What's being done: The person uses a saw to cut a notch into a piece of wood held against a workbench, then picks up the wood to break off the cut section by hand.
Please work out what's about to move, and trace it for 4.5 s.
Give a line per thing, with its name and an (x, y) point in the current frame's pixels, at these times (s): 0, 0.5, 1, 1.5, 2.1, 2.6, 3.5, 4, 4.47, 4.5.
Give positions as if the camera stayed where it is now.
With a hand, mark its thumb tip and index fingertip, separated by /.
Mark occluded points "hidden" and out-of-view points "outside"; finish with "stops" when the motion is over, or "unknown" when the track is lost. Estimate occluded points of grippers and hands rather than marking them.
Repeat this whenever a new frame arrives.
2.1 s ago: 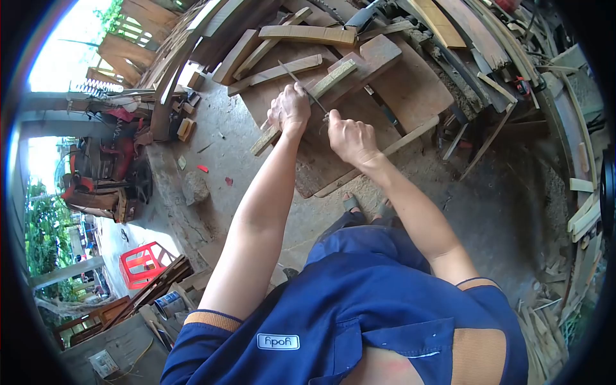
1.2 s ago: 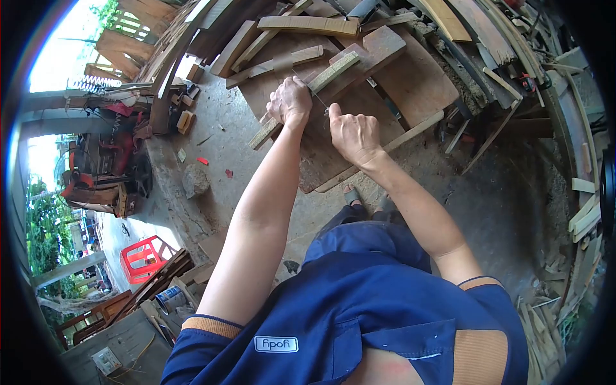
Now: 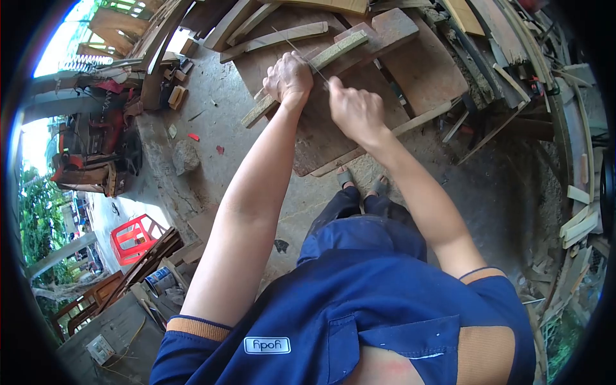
narrow hand saw: (310, 64) (321, 74) (299, 55) (293, 46) (319, 76) (316, 73) (298, 55) (300, 55) (302, 58) (310, 65)
right hand: (339, 94)/(340, 92) (346, 103)/(349, 103) (332, 85)/(334, 82) (326, 80)/(327, 76) (344, 105)/(348, 104) (340, 104)/(343, 101) (325, 78)/(329, 77) (327, 81)/(331, 79) (334, 90)/(337, 88) (338, 95)/(341, 92)

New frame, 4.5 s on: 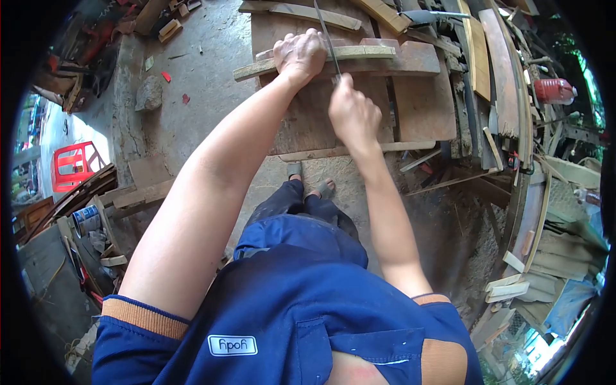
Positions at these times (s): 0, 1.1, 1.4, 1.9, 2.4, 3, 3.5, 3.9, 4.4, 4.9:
narrow hand saw: (332, 52) (328, 42) (337, 70) (332, 51) (326, 34) (334, 62) (337, 70) (338, 74) (334, 57) (328, 39)
right hand: (345, 92)/(347, 91) (340, 74)/(344, 75) (345, 110)/(348, 109) (344, 90)/(347, 89) (338, 73)/(342, 73) (344, 99)/(346, 98) (345, 108)/(349, 108) (346, 110)/(348, 109) (345, 100)/(348, 98) (341, 77)/(343, 77)

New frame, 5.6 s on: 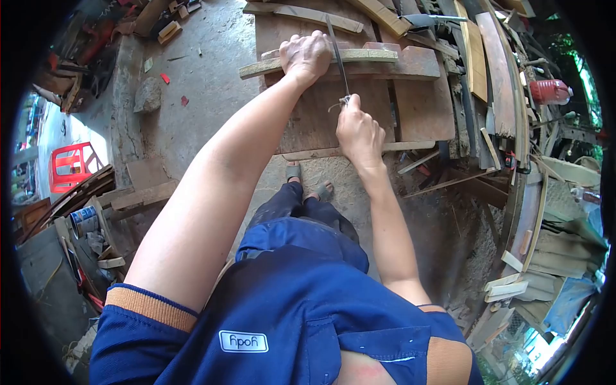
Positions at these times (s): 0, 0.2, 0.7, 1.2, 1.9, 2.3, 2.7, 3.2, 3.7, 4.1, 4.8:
narrow hand saw: (342, 71) (332, 38) (334, 42) (341, 61) (334, 44) (341, 63) (342, 69) (337, 52) (332, 37) (331, 37) (343, 72)
right hand: (350, 110)/(351, 110) (344, 78)/(347, 78) (346, 82)/(349, 81) (350, 101)/(352, 101) (346, 82)/(350, 80) (350, 101)/(353, 100) (352, 110)/(354, 109) (349, 91)/(351, 90) (340, 72)/(347, 73) (343, 72)/(348, 72) (351, 112)/(354, 110)

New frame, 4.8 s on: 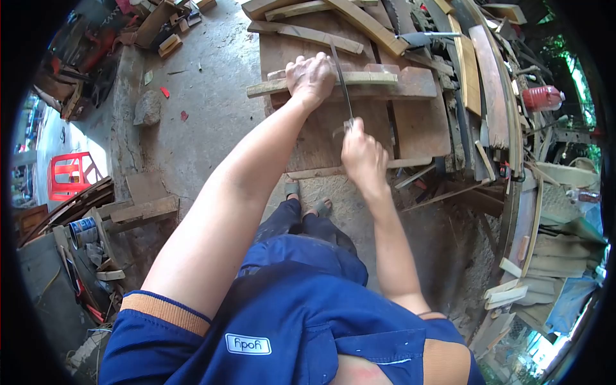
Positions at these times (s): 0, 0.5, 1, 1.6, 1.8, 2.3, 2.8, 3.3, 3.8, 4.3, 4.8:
narrow hand saw: (346, 94) (340, 72) (348, 89) (416, 51) (367, 41) (365, 53) (325, 82) (322, 80) (324, 86) (327, 87) (322, 84)
pale curved wood strip: (321, 80) (322, 80) (323, 81) (325, 79) (326, 79) (328, 82) stops
left hand: (326, 59)/(319, 65) (330, 62)/(323, 67) (329, 62)/(324, 69) (331, 59)/(325, 66) (330, 54)/(323, 59) (298, 70)/(291, 69) (317, 67)/(310, 69) (311, 72)/(308, 69) (311, 70)/(308, 69) (314, 66)/(306, 68) (312, 66)/(302, 69)
right hand: (353, 133)/(356, 130) (350, 109)/(353, 108) (354, 124)/(361, 128) (398, 94)/(402, 90) (367, 83)/(375, 71) (366, 92)/(377, 75) (335, 120)/(339, 119) (329, 116)/(332, 115) (334, 124)/(337, 123) (337, 125)/(339, 123) (332, 125)/(334, 123)

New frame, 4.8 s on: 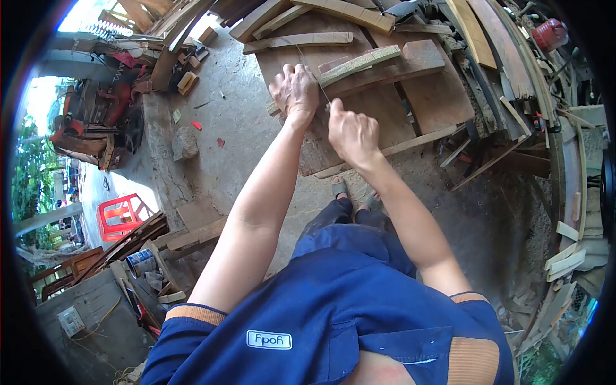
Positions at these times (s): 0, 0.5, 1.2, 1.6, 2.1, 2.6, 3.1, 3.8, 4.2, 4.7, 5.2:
narrow hand saw: (318, 83) (309, 70) (317, 85) (322, 87) (315, 75) (306, 66) (311, 70) (306, 63) (313, 70) (305, 61) (308, 64)
right hand: (339, 118)/(342, 116) (335, 102)/(336, 99) (336, 116)/(338, 115) (343, 124)/(346, 122) (341, 107)/(342, 106) (334, 100)/(337, 100) (335, 101)/(337, 101) (332, 98)/(335, 96) (338, 103)/(341, 102) (331, 97)/(333, 94) (332, 97)/(337, 95)

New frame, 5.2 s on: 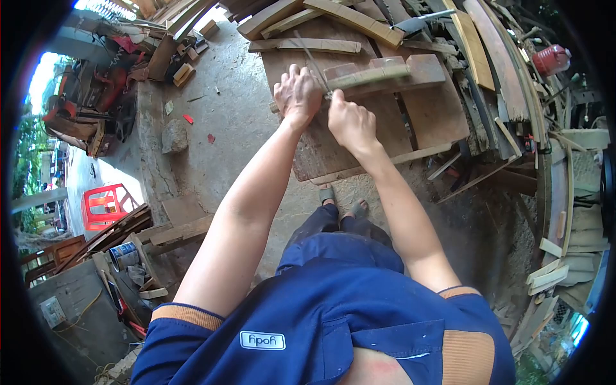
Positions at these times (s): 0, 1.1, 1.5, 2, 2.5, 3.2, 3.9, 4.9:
narrow hand saw: (317, 70) (326, 81) (334, 92) (330, 84) (316, 63) (327, 70) (340, 93) (343, 94)
pale curved wood strip: (339, 84) (340, 80) (340, 80) (332, 70) (340, 75) (345, 84) (346, 82) (345, 79)
right hand: (337, 106)/(341, 104) (348, 116)/(350, 113) (353, 130)/(356, 127) (350, 119)/(355, 117) (338, 97)/(341, 96) (345, 104)/(348, 101) (355, 125)/(359, 123) (359, 130)/(362, 128)

